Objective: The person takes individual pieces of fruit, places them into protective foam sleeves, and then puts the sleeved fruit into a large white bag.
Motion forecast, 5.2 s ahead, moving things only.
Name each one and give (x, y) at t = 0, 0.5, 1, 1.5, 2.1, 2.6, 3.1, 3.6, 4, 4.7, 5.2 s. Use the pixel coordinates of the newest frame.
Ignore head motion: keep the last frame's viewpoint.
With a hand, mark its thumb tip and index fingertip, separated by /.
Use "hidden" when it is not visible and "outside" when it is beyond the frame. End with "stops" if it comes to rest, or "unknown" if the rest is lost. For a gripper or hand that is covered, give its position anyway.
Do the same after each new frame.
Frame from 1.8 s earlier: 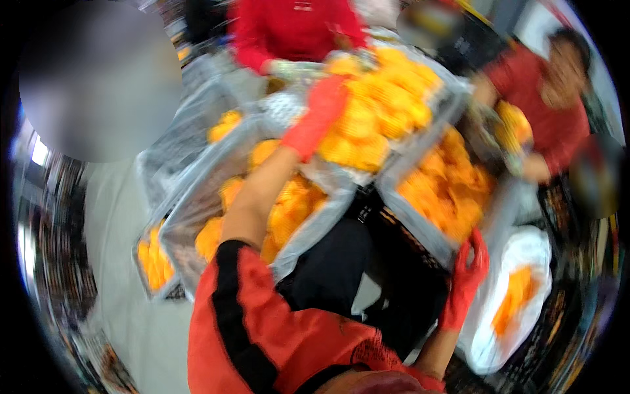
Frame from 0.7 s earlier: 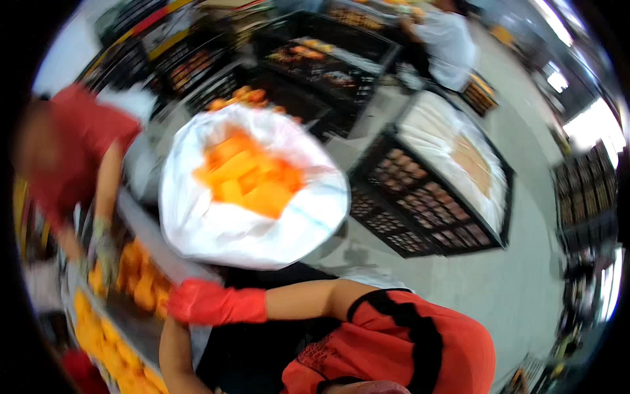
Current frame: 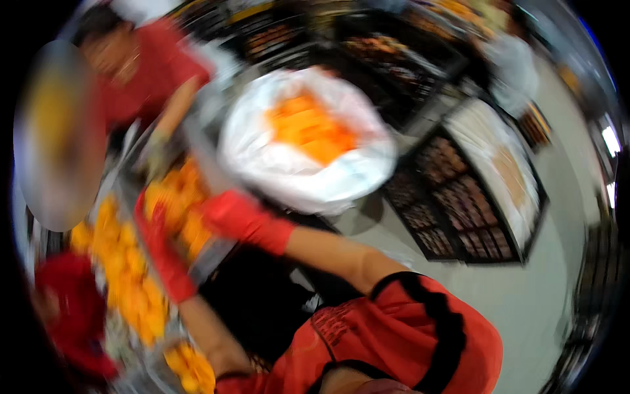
peach in yellow foam net: (163, 202) (184, 230) (177, 229) (208, 233) (200, 244) (196, 246) (200, 249) (211, 243) (204, 237) (196, 236) (123, 322)
left hand: (150, 215)/(146, 198) (197, 242)/(160, 221) (186, 252)/(161, 237) (177, 242)/(181, 228) (182, 251)/(179, 244) (179, 255)/(177, 246) (181, 254)/(178, 246) (186, 244)/(190, 236) (210, 255)/(193, 244) (192, 242)/(186, 223) (122, 328)/(123, 325)
right hand: (213, 221)/(209, 211) (194, 236)/(194, 200) (187, 259)/(188, 198) (222, 221)/(203, 215) (206, 277)/(192, 208) (203, 267)/(187, 222) (206, 277)/(191, 225) (224, 213)/(206, 230) (211, 254)/(208, 206) (205, 252)/(187, 225) (211, 224)/(203, 206)

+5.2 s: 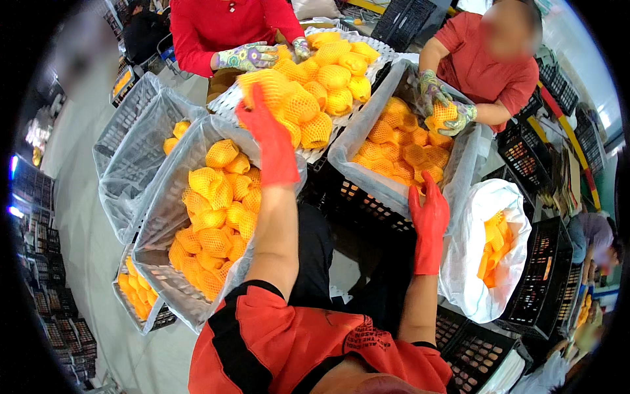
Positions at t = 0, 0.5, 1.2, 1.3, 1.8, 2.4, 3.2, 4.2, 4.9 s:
peach in yellow foam net: hidden hidden hidden hidden hidden (414, 146) (395, 177) (400, 222) (395, 229)
left hand: (260, 89)/(255, 88) (285, 73)/(270, 50) (463, 138)/(467, 132) (442, 145)/(445, 142) (413, 152)/(412, 155) (418, 130)/(420, 130) (368, 191)/(378, 163) (389, 189)/(392, 190) (395, 219)/(396, 195)
right hand: (415, 188)/(426, 175) (429, 188)/(436, 177) (424, 193)/(432, 183) (421, 192)/(430, 181) (418, 192)/(432, 179) (442, 182)/(449, 172) (393, 200)/(420, 172) (388, 252)/(430, 210) (380, 233)/(428, 217)

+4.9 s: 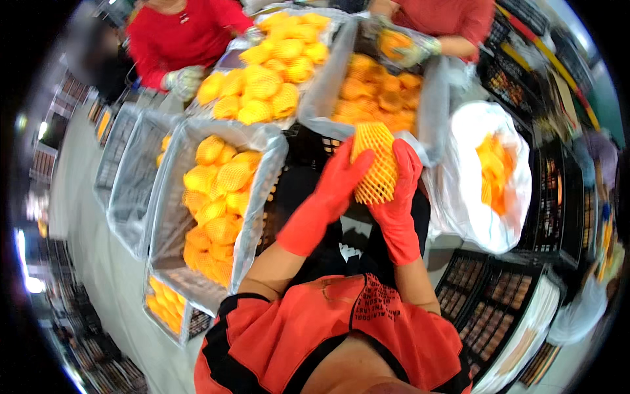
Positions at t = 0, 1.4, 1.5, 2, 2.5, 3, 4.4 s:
peach in yellow foam net: hidden hidden hidden (384, 83) (392, 120) (370, 151) (394, 165)
left hand: (370, 152)/(369, 134) (391, 113)/(386, 99) (392, 114)/(388, 100) (392, 88)/(380, 64) (378, 144)/(381, 107) (343, 123)/(354, 117) (367, 162)/(394, 155)
right hand: (364, 173)/(399, 142) (405, 126)/(412, 114) (405, 126)/(412, 114) (404, 119)/(420, 99) (397, 144)/(416, 117) (388, 166)/(385, 134) (378, 184)/(403, 147)

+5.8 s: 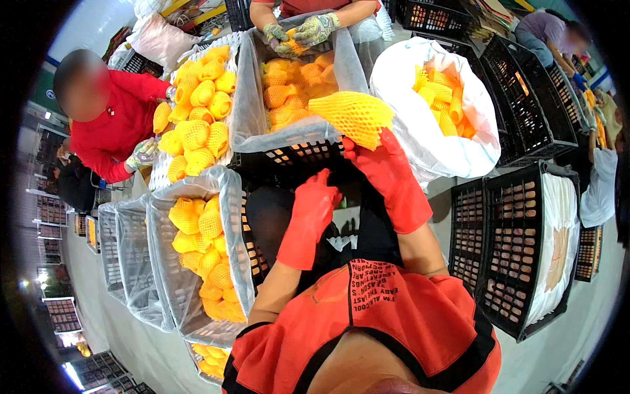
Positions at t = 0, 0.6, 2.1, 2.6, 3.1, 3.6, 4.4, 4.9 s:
peach in yellow foam net: (354, 116) (349, 129) (170, 146) stops
peach in yellow foam net: hidden hidden hidden hidden hidden (304, 70) (337, 118) (337, 126)
left hand: (338, 197)/(340, 184) (332, 160)/(329, 139) (169, 143)/(160, 151) (250, 89)/(255, 79) (286, 106)/(281, 96) (307, 71)/(300, 58) (328, 139)/(317, 110) (317, 134)/(318, 125)
right hand: (384, 130)/(356, 119) (342, 158)/(364, 106) (342, 108)/(341, 89) (336, 114)/(338, 102) (334, 114)/(337, 100) (330, 104)/(337, 83) (333, 140)/(354, 102) (327, 145)/(352, 108)

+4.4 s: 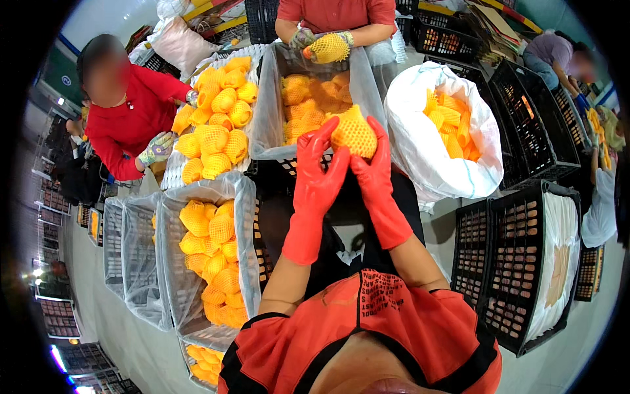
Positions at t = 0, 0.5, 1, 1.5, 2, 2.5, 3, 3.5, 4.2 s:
peach in yellow foam net: (353, 134) (353, 142) (348, 166) (360, 166) (324, 169) (191, 152) (188, 146) stops
left hand: (345, 153)/(337, 125) (335, 148)/(336, 139) (332, 166)/(318, 142) (337, 187)/(344, 177) (320, 162)/(317, 151) (191, 145)/(192, 147) (266, 108)/(266, 95) (361, 91)/(352, 86) (300, 93)/(285, 91)
right hand: (348, 154)/(369, 120) (343, 159)/(367, 126) (351, 181)/(357, 144) (343, 174)/(372, 135) (322, 187)/(332, 143) (345, 127)/(342, 113) (342, 131)/(342, 117) (337, 135)/(336, 118) (331, 130)/(332, 106)

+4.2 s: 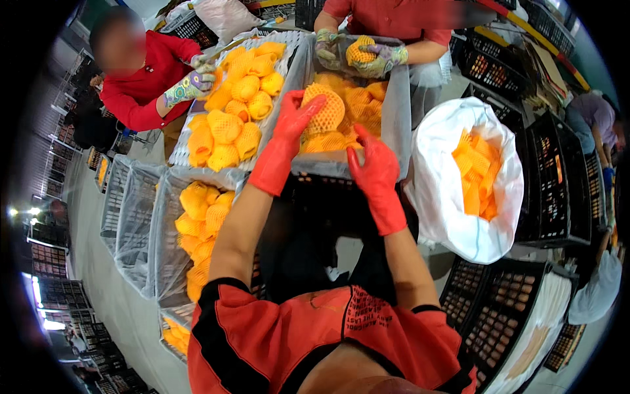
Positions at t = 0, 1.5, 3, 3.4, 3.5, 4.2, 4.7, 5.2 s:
peach in yellow foam net: (323, 108) (317, 237) (326, 242) (336, 235) (335, 233) (311, 234) (198, 134) (210, 129)
left hand: (327, 102)/(313, 94) (293, 207)/(301, 202) (316, 212)/(317, 212) (316, 230)/(314, 219) (314, 233)/(309, 221) (313, 230)/(314, 204) (197, 131)/(194, 134) (210, 130)/(196, 130)
right hand: (350, 151)/(358, 126) (314, 258)/(333, 212) (314, 265)/(334, 216) (328, 253)/(353, 209) (326, 253)/(353, 207) (312, 240)/(337, 206) (357, 155)/(359, 136) (358, 149)/(369, 152)

